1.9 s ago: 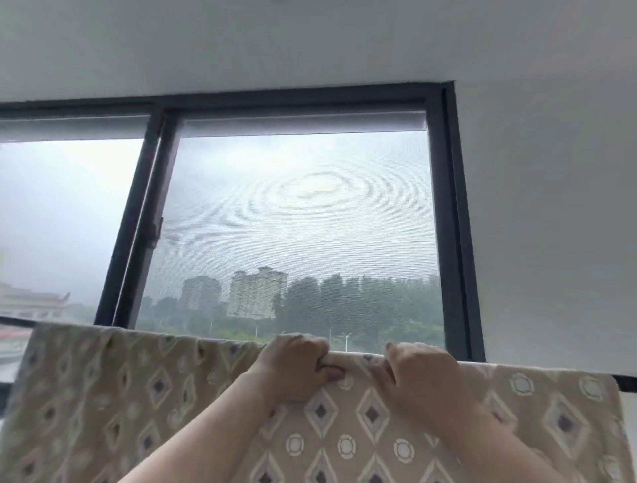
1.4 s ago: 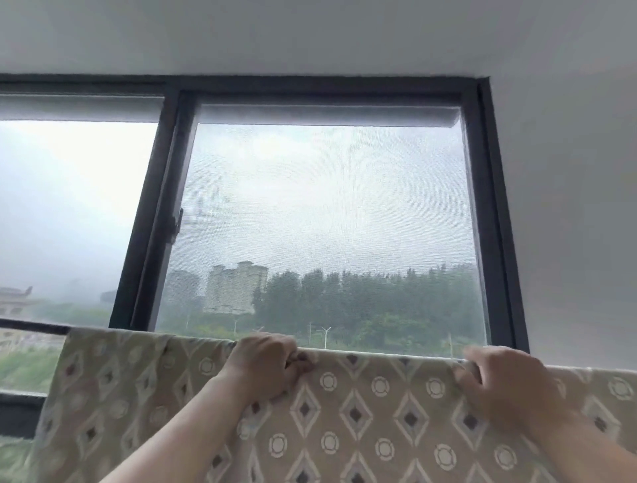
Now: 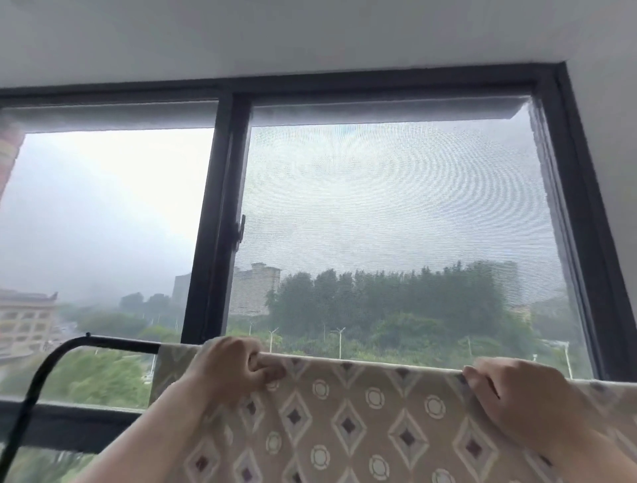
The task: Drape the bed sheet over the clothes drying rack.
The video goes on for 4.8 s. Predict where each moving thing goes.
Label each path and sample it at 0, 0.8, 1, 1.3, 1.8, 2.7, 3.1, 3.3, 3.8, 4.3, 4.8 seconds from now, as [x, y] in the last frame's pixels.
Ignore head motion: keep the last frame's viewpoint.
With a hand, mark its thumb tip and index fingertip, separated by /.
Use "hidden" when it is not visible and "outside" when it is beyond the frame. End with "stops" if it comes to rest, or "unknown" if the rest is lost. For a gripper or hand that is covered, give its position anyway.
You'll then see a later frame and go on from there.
beige diamond-patterned bed sheet: [398, 428] [240, 427] [249, 431] [216, 424] [193, 421] [169, 431] hidden hidden hidden [164, 395] [183, 376]
left hand: [292, 370]/[246, 363] [127, 348]/[139, 351] [113, 337]/[101, 347] [96, 336]/[83, 351] [94, 334]/[105, 334] [99, 415]/[98, 410] unknown
right hand: [465, 360]/[490, 387] [256, 351]/[281, 367] [237, 350]/[272, 371] [140, 358]/[155, 347] [119, 347]/[124, 355] [148, 329]/[143, 364] unknown

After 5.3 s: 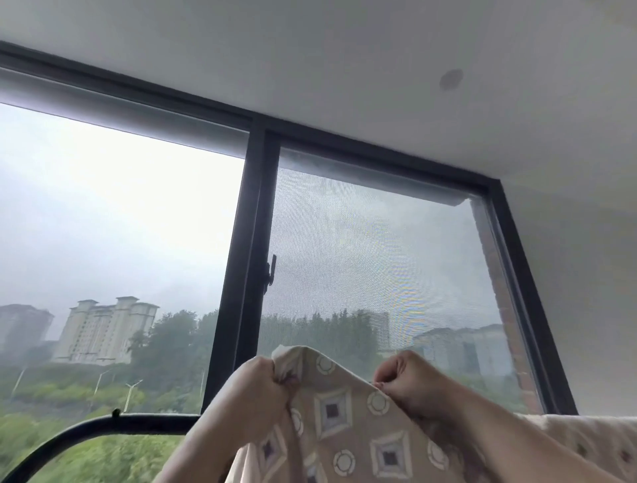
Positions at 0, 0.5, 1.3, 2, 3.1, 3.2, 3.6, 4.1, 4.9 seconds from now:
beige diamond-patterned bed sheet: [388, 438] [389, 462] [426, 479] outside outside outside outside outside outside
left hand: [293, 381]/[282, 404] [273, 396]/[311, 404] [286, 392]/[308, 400] [273, 404]/[277, 412] [277, 362]/[282, 369] [274, 362]/[277, 379] [281, 375]/[282, 392] [263, 385]/[267, 401] [255, 394]/[251, 401]
right hand: [358, 393]/[377, 408] [363, 409]/[375, 416] [379, 378]/[381, 382] [335, 407]/[379, 428] [342, 399]/[359, 411] [338, 400]/[360, 412] outside [415, 454]/[410, 448] [361, 414]/[377, 421]

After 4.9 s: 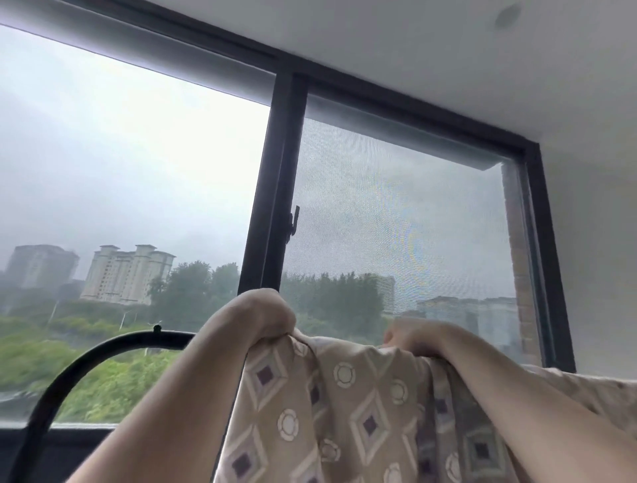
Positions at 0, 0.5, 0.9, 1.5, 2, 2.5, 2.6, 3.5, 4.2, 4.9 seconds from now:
beige diamond-patterned bed sheet: [408, 418] [374, 417] [388, 425] [438, 434] [460, 433] [493, 434] [507, 437] [570, 431] [604, 434] outside
left hand: [286, 325]/[282, 331] [259, 327]/[248, 337] [274, 361]/[268, 350] [334, 352]/[305, 351] [407, 378]/[372, 364] [407, 390]/[382, 363] [422, 389]/[386, 366] [568, 390]/[533, 377] [612, 373]/[576, 380] [636, 382]/[588, 394]
right hand: [379, 353]/[395, 359] [344, 352]/[370, 355] [351, 370]/[375, 361] [355, 359]/[360, 362] [439, 354]/[458, 380] [506, 359]/[511, 377] [522, 367]/[530, 379] [598, 363]/[625, 392] outside outside

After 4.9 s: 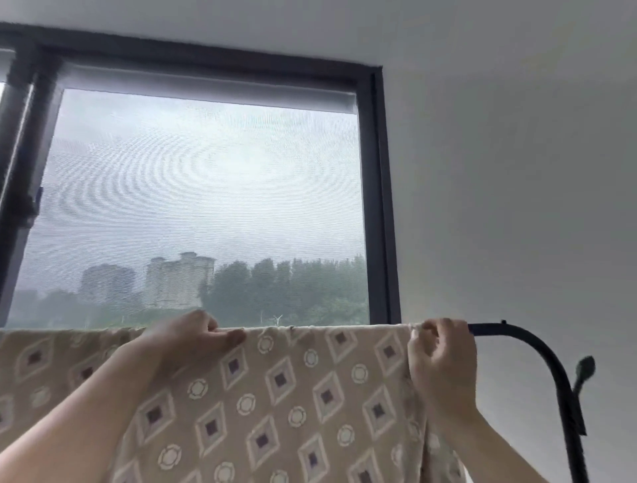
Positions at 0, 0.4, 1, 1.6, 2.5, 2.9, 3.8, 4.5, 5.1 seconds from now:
beige diamond-patterned bed sheet: [244, 403] [251, 407] [261, 397] [253, 394] [271, 402] [247, 399] [237, 384] [258, 386] [261, 392]
left hand: [245, 332]/[214, 351] [323, 331]/[291, 344] [297, 313]/[262, 340] [300, 322]/[267, 348] [315, 310]/[298, 326] [323, 325]/[288, 339] [254, 339]/[214, 341] [274, 344]/[241, 338] [290, 346]/[255, 342]
right hand: [416, 328]/[418, 334] [407, 380]/[413, 350] [419, 310]/[427, 321] [409, 298]/[416, 311] [423, 305]/[439, 322] [395, 311]/[408, 323] [362, 307]/[386, 333] [410, 339]/[411, 343] [430, 338]/[408, 335]

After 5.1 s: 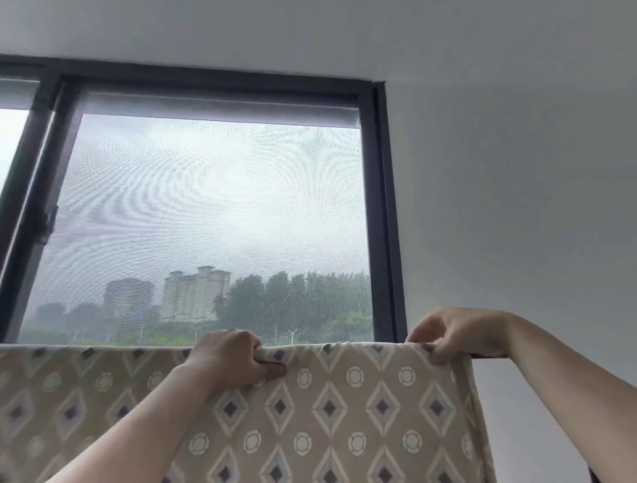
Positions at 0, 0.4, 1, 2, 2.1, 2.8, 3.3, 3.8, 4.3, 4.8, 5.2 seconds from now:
beige diamond-patterned bed sheet: [254, 418] [260, 419] [238, 412] [95, 422] [97, 420] [69, 404] outside outside outside outside outside
left hand: [287, 368]/[251, 363] [292, 378]/[260, 356] [282, 378]/[256, 354] [116, 358]/[101, 357] [116, 360]/[106, 352] outside outside outside outside outside outside
right hand: [435, 362]/[411, 359] [455, 372]/[463, 373] [331, 366]/[374, 359] [135, 359]/[150, 363] [113, 357]/[134, 352] [134, 359]/[151, 356] outside outside outside outside [28, 324]/[20, 332]

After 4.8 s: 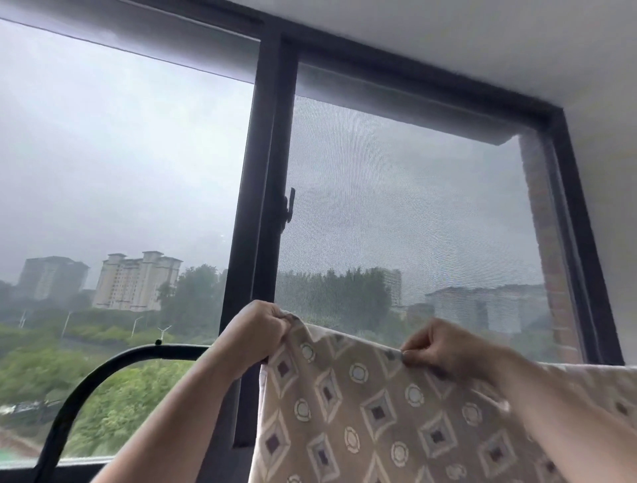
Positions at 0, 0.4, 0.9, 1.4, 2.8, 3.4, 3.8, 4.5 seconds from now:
beige diamond-patterned bed sheet: [418, 413] [401, 400] [393, 398] [403, 416] [549, 428] [569, 423] [565, 421] outside
left hand: [284, 323]/[292, 338] [278, 322]/[293, 334] [284, 340]/[282, 349] [268, 330]/[254, 336] [466, 340]/[432, 374] [490, 362]/[458, 372] [442, 396]/[419, 377] [633, 381]/[596, 374]
right hand: [399, 359]/[402, 372] [387, 331]/[389, 341] [381, 352]/[390, 363] [350, 362]/[381, 367] [574, 381]/[575, 374] [588, 360]/[605, 376] [629, 387]/outside outside

